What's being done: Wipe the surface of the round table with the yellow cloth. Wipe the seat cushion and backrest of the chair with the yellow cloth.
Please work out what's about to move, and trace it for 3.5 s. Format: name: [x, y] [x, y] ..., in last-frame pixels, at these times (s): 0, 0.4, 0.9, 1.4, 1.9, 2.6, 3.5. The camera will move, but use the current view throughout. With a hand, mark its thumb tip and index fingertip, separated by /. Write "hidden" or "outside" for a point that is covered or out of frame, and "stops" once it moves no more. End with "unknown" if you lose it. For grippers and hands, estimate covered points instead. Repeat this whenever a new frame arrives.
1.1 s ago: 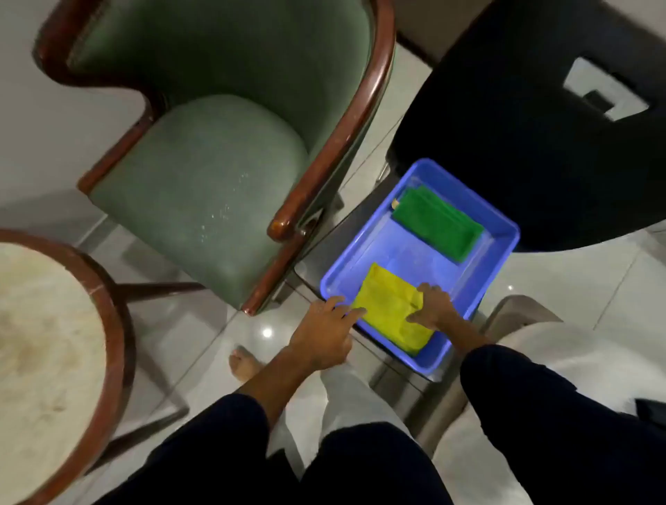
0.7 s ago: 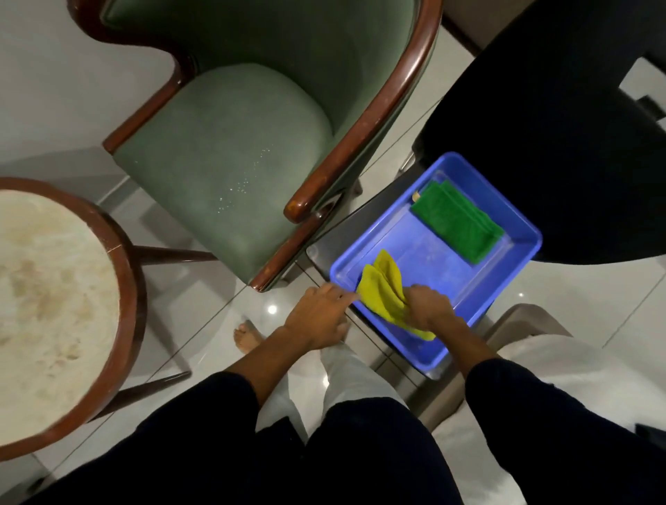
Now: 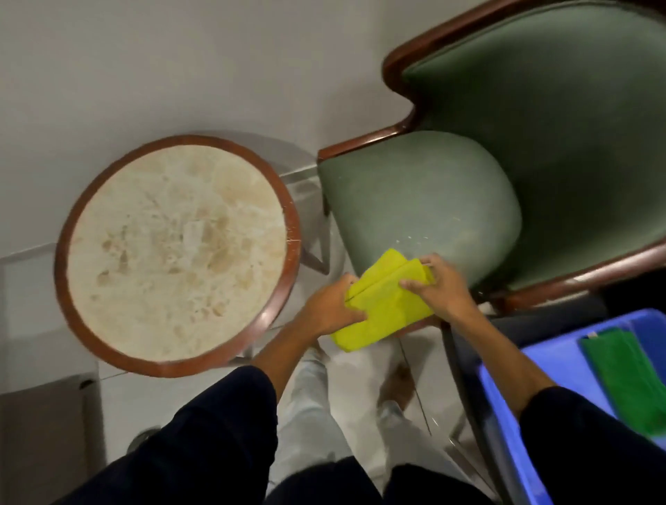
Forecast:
yellow cloth: [383, 300] [268, 251] [233, 224] [247, 241] [321, 253] [468, 197] [419, 210]
left hand: [361, 315]/[352, 289] [219, 234]/[209, 225] [193, 236]/[186, 222] [198, 219]/[191, 215] [305, 250]/[308, 231] [312, 205]/[304, 192] [309, 201]/[302, 193]
right hand: [390, 282]/[402, 265] [259, 235]/[293, 223] [217, 225]/[224, 200] [236, 249]/[235, 221] [332, 243]/[346, 233] [444, 187]/[470, 179] [397, 211]/[405, 194]

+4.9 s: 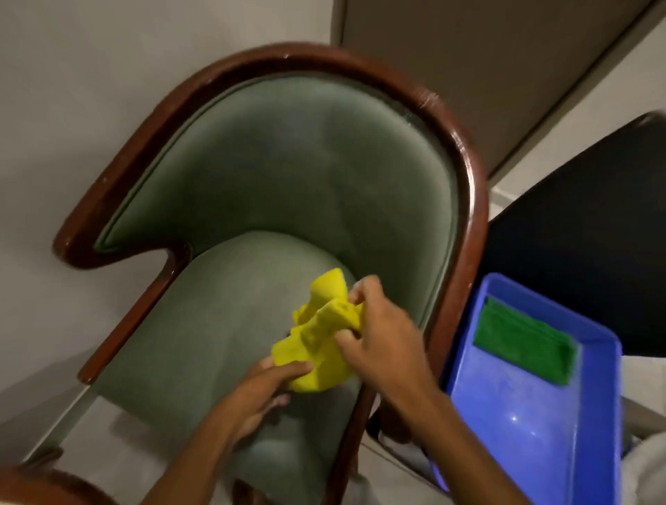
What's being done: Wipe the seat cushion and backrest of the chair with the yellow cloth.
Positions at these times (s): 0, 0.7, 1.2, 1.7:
yellow cloth: [318, 333] [421, 135] [245, 132] [414, 167]
left hand: [317, 373]/[314, 359] [212, 163]/[176, 107] [205, 156]/[151, 108] [208, 167]/[150, 122]
right hand: [335, 338]/[349, 307] [410, 114]/[452, 73] [236, 157]/[218, 110] [408, 176]/[417, 143]

